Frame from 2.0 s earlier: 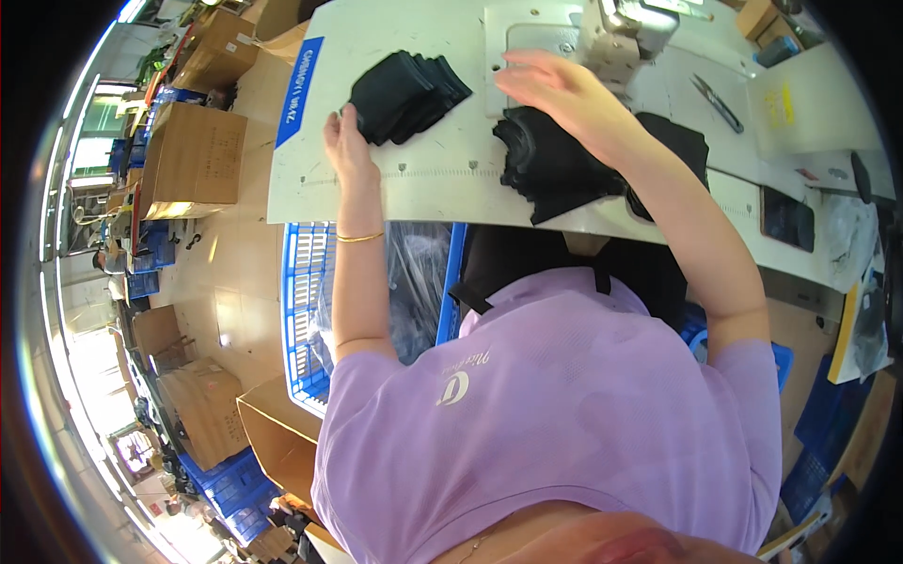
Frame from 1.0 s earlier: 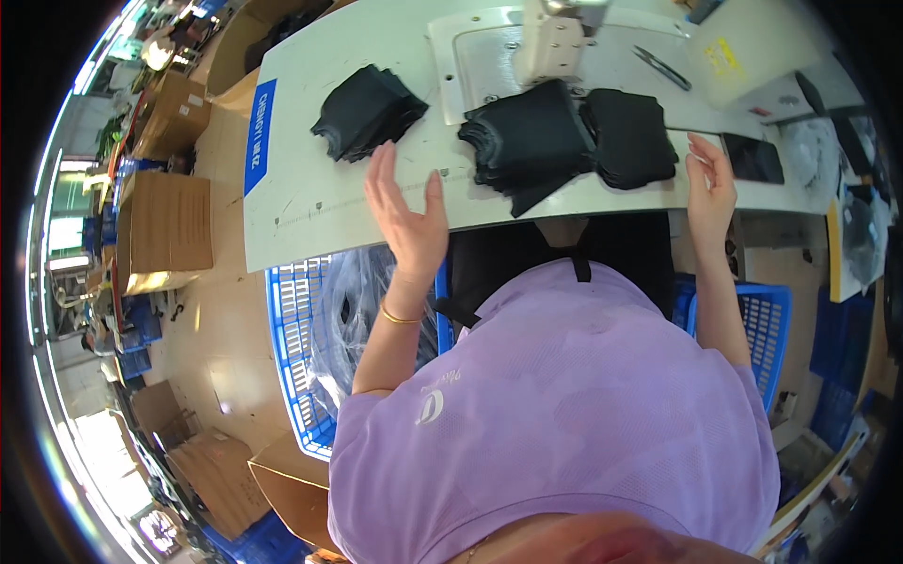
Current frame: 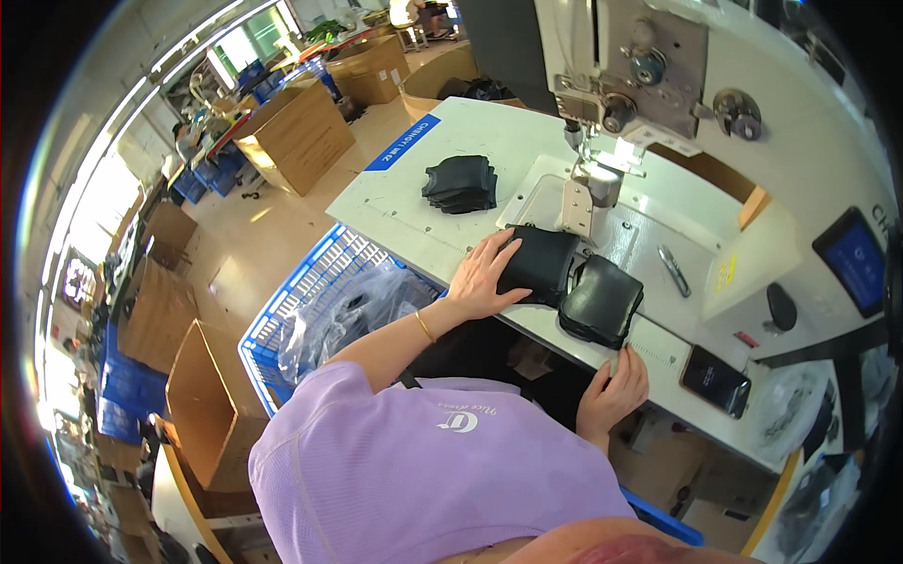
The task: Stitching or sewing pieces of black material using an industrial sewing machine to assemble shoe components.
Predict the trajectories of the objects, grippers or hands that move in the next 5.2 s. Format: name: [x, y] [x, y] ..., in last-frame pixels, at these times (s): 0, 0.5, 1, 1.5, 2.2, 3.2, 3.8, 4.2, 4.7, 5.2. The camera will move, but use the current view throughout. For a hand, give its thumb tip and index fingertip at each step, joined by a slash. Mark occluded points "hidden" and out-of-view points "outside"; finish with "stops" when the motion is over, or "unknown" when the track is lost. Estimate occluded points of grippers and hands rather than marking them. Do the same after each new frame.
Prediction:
black notched fabric piece: [540, 262] [540, 262] [540, 262] [555, 276] [548, 257] [555, 257] [555, 257] [553, 249] [546, 232] [545, 233]
black rounded fabric piece: [601, 299] [601, 299] [601, 299] [600, 296] [599, 287] [575, 243] hidden hidden hidden hidden
left hand: [524, 289]/[517, 239] [558, 254]/[548, 219] [573, 259]/[569, 234] [561, 257]/[563, 247] [555, 229]/[559, 222] [566, 232]/[560, 220] [570, 226]/[572, 218] [568, 213]/[571, 206] [555, 187]/[560, 180] [557, 188]/[563, 181]
right hand: [608, 364]/[625, 349] [632, 334]/[659, 316] [629, 297]/[658, 283] [627, 300]/[656, 285] [634, 296]/[646, 284] [586, 242]/[587, 233] [584, 235]/[585, 230] [581, 233]/[583, 226] [577, 239]/[576, 238] [577, 238]/[576, 239]

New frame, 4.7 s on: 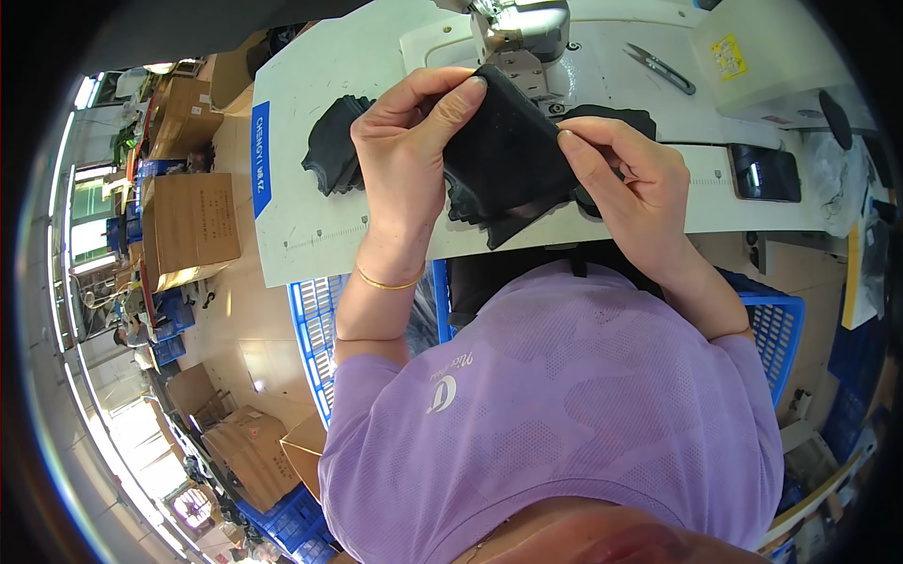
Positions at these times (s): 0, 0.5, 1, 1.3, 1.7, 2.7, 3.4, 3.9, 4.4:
black notched fabric piece: [505, 145] [504, 146] [491, 110] [483, 96] [480, 95] [466, 89] [464, 81] [457, 69] [451, 60]
left hand: [476, 89]/[473, 72] [480, 86]/[479, 70] [478, 44]/[479, 34] [473, 25]/[471, 13] [474, 24]/[474, 14] [465, 30]/[455, 25] [459, 21]/[460, 7] [452, 7]/[454, 6] [433, 16]/outside
right hand: [568, 144]/[561, 138] [565, 140]/[559, 136] [551, 96]/[537, 101] [548, 71]/[536, 82] [543, 75]/[531, 85] [535, 102]/[525, 114] [531, 91]/[520, 96] [524, 69]/[513, 80] [516, 52]/[503, 62]

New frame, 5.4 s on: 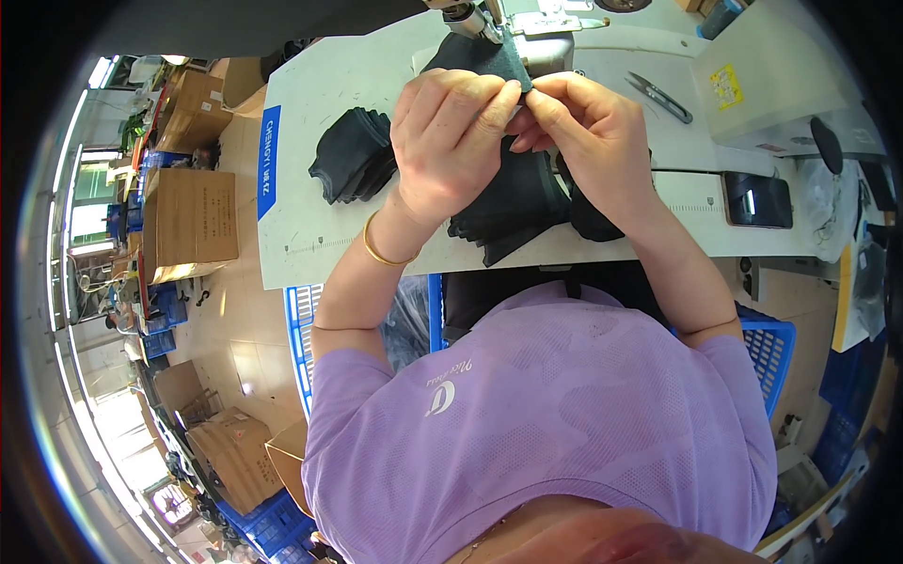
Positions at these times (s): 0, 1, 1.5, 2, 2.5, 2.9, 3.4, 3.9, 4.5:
metal thread snips: [660, 99] [660, 99] [660, 99] [660, 99] [660, 99] [660, 99] [656, 96] [652, 94] [592, 152]
black notched fabric piece: [484, 61] [487, 62] [484, 54] [492, 49] [487, 47] [487, 48] [492, 54] [477, 48] [476, 174]
left hand: [501, 109]/[510, 88] [495, 111]/[508, 85] [488, 105]/[499, 75] [480, 84]/[493, 56] [473, 65]/[486, 44] [478, 60]/[487, 39] [468, 57]/[487, 43] [470, 42]/[469, 22] [437, 176]/[457, 164]
right hand: [534, 96]/[516, 103] [532, 92]/[523, 112] [527, 80]/[514, 101] [526, 81]/[508, 98] [524, 93]/[508, 112] [518, 106]/[505, 124] [611, 78]/[597, 85] [647, 97]/[654, 85] [579, 156]/[585, 139]

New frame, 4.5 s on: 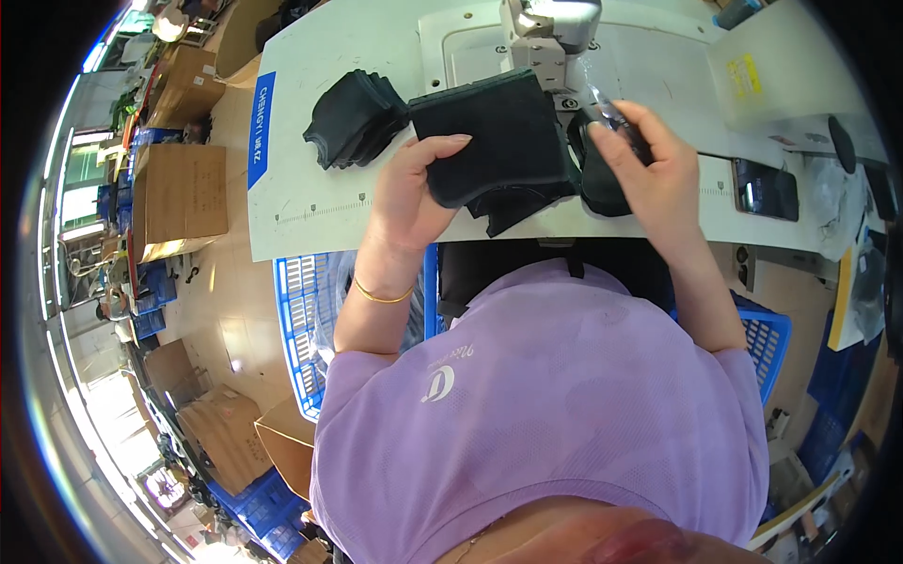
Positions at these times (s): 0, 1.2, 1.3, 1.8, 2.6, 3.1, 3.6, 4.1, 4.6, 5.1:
metal thread snips: [618, 123] [563, 147] [560, 148] [671, 94] [684, 112] [682, 104] [660, 128] [592, 126] [671, 111] [675, 84]
black notched fabric piece: [488, 138] [555, 201] [557, 208] [552, 195] [539, 176] [517, 145] [512, 137] [528, 156] [283, 116] [344, 113]
left hand: [446, 138]/[468, 126] [525, 171]/[548, 172] [532, 177]/[553, 180] [514, 168]/[545, 176] [507, 144]/[536, 154] [483, 129]/[504, 120] [478, 126]/[498, 110] [493, 137]/[530, 122] [307, 128]/[295, 98] [486, 129]/[460, 91]
right hand: [601, 127]/[606, 111] [563, 159]/[574, 125] [558, 162]/[568, 129] [655, 92]/[660, 81] [595, 155]/[595, 154] [684, 110]/[694, 94] [665, 110]/[645, 107] [567, 133]/[594, 119] [660, 111]/[670, 105] [669, 97]/[683, 82]

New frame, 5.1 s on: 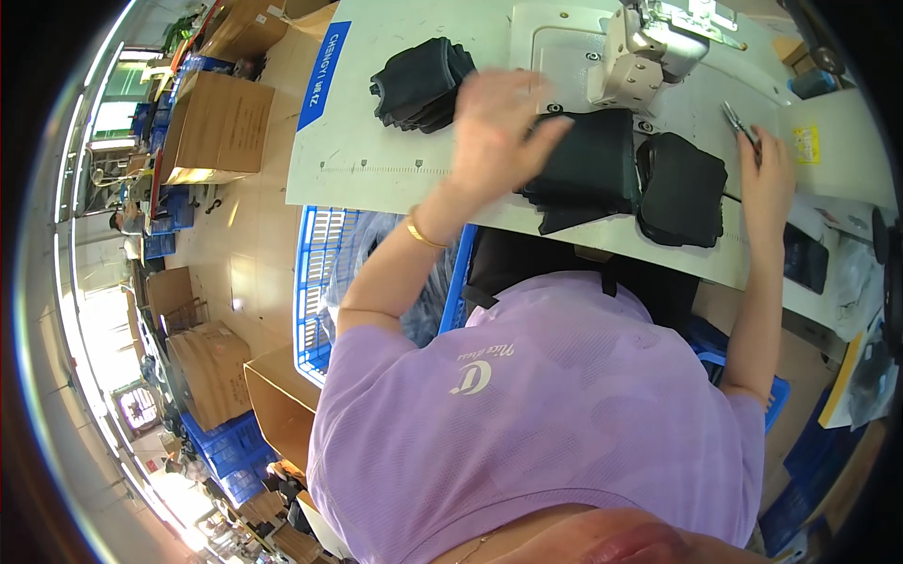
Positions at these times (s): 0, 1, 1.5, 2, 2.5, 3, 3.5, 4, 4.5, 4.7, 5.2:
black notched fabric piece: [586, 158] [611, 172] [648, 179] [654, 184] [657, 185] [633, 137] [629, 135] [631, 134] [616, 94] [613, 83] [606, 77]
black rounded fabric piece: [681, 189] [673, 189] [677, 150] [672, 145] hidden hidden hidden hidden hidden hidden hidden
left hand: [561, 127]/[546, 85] [616, 135]/[616, 123] [649, 157]/[646, 138] [652, 153]/[641, 137] [662, 134]/[657, 119] [621, 75]/[616, 60] [619, 75]/[615, 56] [622, 76]/[620, 57] [615, 31]/[614, 24] [616, 20]/[616, 12] [614, 15]/[617, 9]
right hand: [734, 143]/[749, 133] [704, 184]/[724, 166] [693, 162]/[694, 147] [686, 162]/[677, 147] [682, 153]/[674, 140] [673, 155]/[668, 142] [677, 148]/[665, 142] [673, 142]/[662, 140] [668, 95]/[649, 100] [673, 85]/[652, 89] [665, 84]/[642, 86]

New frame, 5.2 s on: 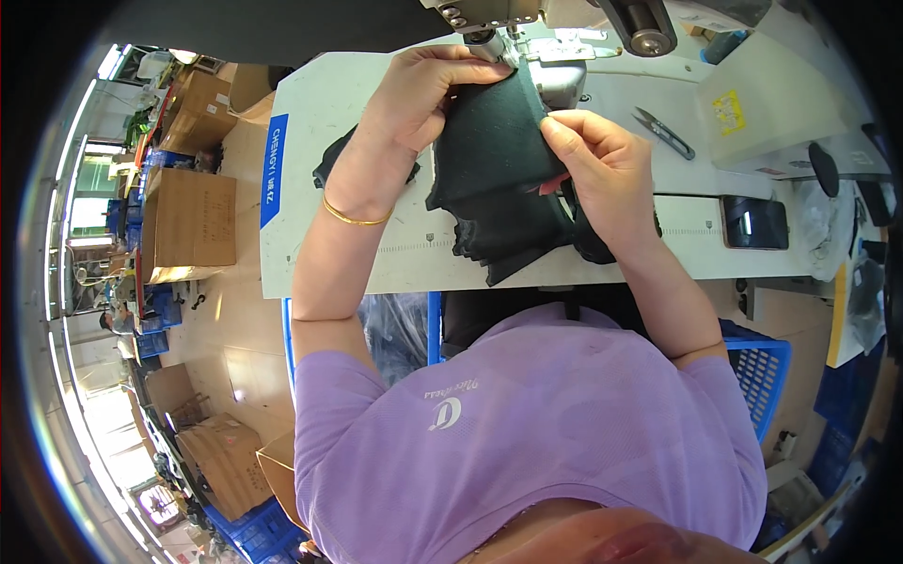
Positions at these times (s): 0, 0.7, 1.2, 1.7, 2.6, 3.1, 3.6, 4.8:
black notched fabric piece: [491, 138] [482, 133] [483, 129] [476, 118] [516, 103] [512, 109] [510, 98] [507, 83]
left hand: [494, 68]/[497, 60] [482, 77]/[480, 68] [497, 79]/[499, 33] [484, 61]/[490, 35] [519, 127]/[500, 87] [528, 133]/[509, 94] [519, 131]/[518, 105] [507, 128]/[518, 106]
right hand: [549, 122]/[532, 130] [549, 150]/[531, 158] [549, 153]/[529, 161] [544, 135]/[522, 144] [548, 125]/[533, 120] [550, 128]/[531, 119] [538, 131]/[529, 124] [531, 133]/[527, 121]

